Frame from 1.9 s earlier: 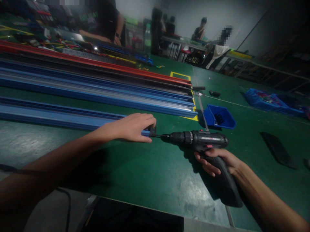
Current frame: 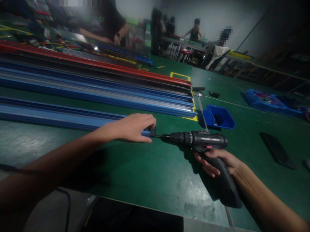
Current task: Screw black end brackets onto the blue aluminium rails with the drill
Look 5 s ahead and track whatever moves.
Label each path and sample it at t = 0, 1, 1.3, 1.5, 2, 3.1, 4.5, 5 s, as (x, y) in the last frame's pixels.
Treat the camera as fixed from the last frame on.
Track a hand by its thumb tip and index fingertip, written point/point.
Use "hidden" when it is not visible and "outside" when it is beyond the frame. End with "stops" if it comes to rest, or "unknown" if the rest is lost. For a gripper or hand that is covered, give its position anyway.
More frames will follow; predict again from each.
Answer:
left hand: (151, 141)/(151, 130) (151, 141)/(151, 130) (151, 141)/(151, 130) (151, 141)/(151, 130) (151, 142)/(151, 130) (151, 141)/(151, 130) (155, 126)/(151, 130) (155, 126)/(151, 130)

